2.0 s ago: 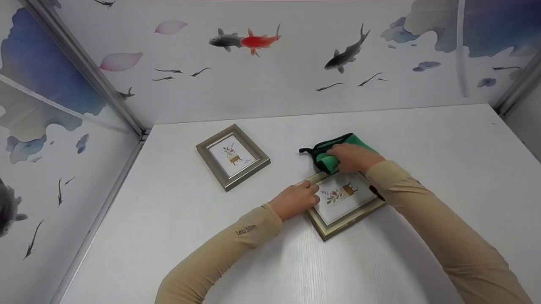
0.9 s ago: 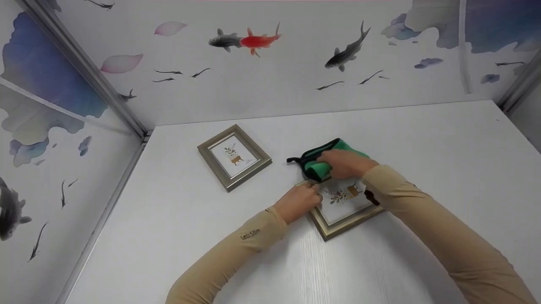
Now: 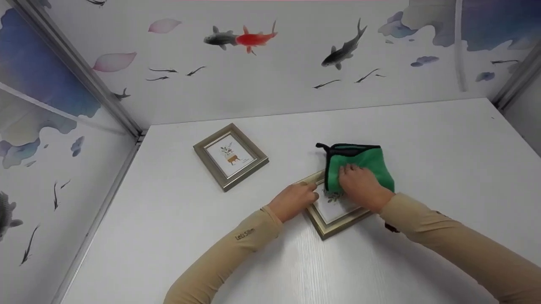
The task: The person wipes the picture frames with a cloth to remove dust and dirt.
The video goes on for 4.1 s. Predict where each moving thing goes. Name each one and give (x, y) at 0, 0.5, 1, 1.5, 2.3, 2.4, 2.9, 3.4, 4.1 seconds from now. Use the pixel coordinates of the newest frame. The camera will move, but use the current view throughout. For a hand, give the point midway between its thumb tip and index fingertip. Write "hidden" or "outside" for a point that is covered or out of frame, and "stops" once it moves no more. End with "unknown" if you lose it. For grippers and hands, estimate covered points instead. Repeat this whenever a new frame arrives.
gold picture frame: (343, 197) (347, 196) (347, 189) (365, 181) (422, 177) stops
gray-brown picture frame: (231, 156) (231, 156) (231, 156) (231, 156) (231, 156) (231, 156) (231, 156) (242, 159) (256, 162)
green cloth with black trim: (358, 167) (339, 171) (369, 147) (426, 131) (460, 117) (460, 116) (455, 116) (449, 122) (430, 127)
left hand: (315, 199) (316, 198) (318, 195) (345, 198) (417, 212) (417, 211) (332, 172) unknown
right hand: (347, 176) (345, 187) (375, 155) (440, 131) (482, 117) (483, 116) (478, 116) (472, 121) (448, 129)

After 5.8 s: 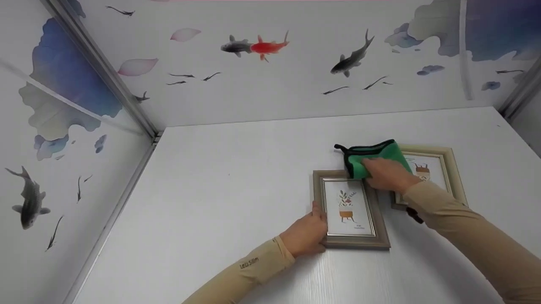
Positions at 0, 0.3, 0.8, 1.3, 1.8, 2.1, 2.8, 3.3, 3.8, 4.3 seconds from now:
green cloth with black trim: (372, 160) (364, 159) (314, 163) (342, 160) (355, 160) (320, 161) (346, 160) (365, 159) (325, 168) (339, 173)
left hand: (326, 227) (327, 228) (323, 240) stops
right hand: (369, 173) (357, 173) (313, 175) (350, 170) (346, 176) (321, 175) (357, 176) (365, 176) (326, 181) (349, 186)

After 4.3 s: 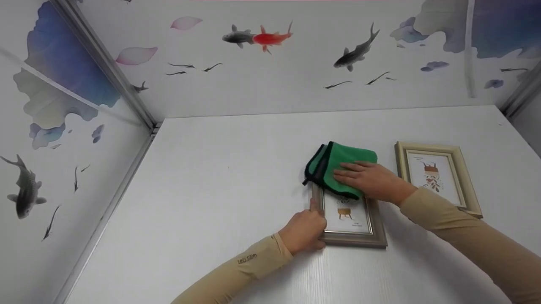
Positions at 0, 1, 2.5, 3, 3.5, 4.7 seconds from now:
gray-brown picture frame: (347, 206) (349, 204) (342, 197) (343, 198) (336, 190) (331, 181)
green cloth with black trim: (340, 168) (325, 169) (373, 208) (364, 166) (366, 157) (363, 161)
left hand: (321, 233) (322, 237) (322, 227) (323, 224) (318, 215) (315, 205)
right hand: (350, 182) (324, 183) (393, 225) (373, 181) (361, 159) (360, 164)

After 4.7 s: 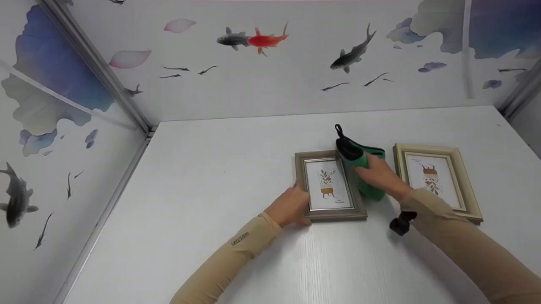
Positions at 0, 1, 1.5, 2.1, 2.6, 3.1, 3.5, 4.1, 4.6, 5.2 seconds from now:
green cloth with black trim: (361, 164) (369, 189) (359, 167) (318, 160) (324, 163) (356, 169) (355, 170) (326, 165) (335, 170) (339, 185)
right hand: (357, 167) (368, 193) (352, 178) (308, 177) (327, 181) (349, 188) (347, 189) (321, 184) (337, 193) (331, 206)

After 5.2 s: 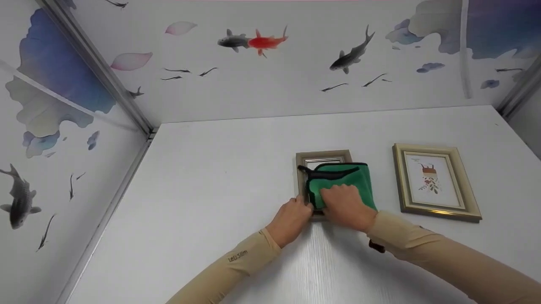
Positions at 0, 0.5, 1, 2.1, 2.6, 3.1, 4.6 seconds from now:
gray-brown picture frame: (330, 185) (329, 185) (330, 186) (330, 185) (331, 185) (331, 185) (315, 178)
green cloth with black trim: (340, 184) (329, 187) (359, 190) (322, 202) (359, 195) (333, 202) (342, 207)
left hand: (308, 210) (309, 211) (308, 192) (307, 176) (305, 177) (304, 178) (295, 187)
right hand: (332, 205) (336, 207) (349, 211) (324, 222) (355, 214) (326, 222) (336, 212)

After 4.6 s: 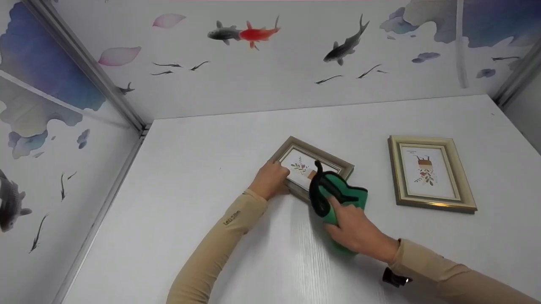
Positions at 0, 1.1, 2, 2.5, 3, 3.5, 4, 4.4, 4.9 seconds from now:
gray-brown picture frame: (310, 172) (310, 172) (310, 170) (312, 171) (317, 172) (317, 173) (318, 172) (317, 172) (321, 173)
green cloth with black trim: (337, 201) (338, 199) (317, 186) (319, 188) (315, 185) (313, 186) (336, 201) (307, 182) (329, 199)
left hand: (290, 182) (291, 184) (276, 171) (277, 171) (281, 172) (281, 171) (281, 173) (279, 169) (284, 171)
right hand: (331, 206) (332, 210) (302, 196) (314, 205) (310, 198) (309, 204) (333, 226) (299, 200) (324, 218)

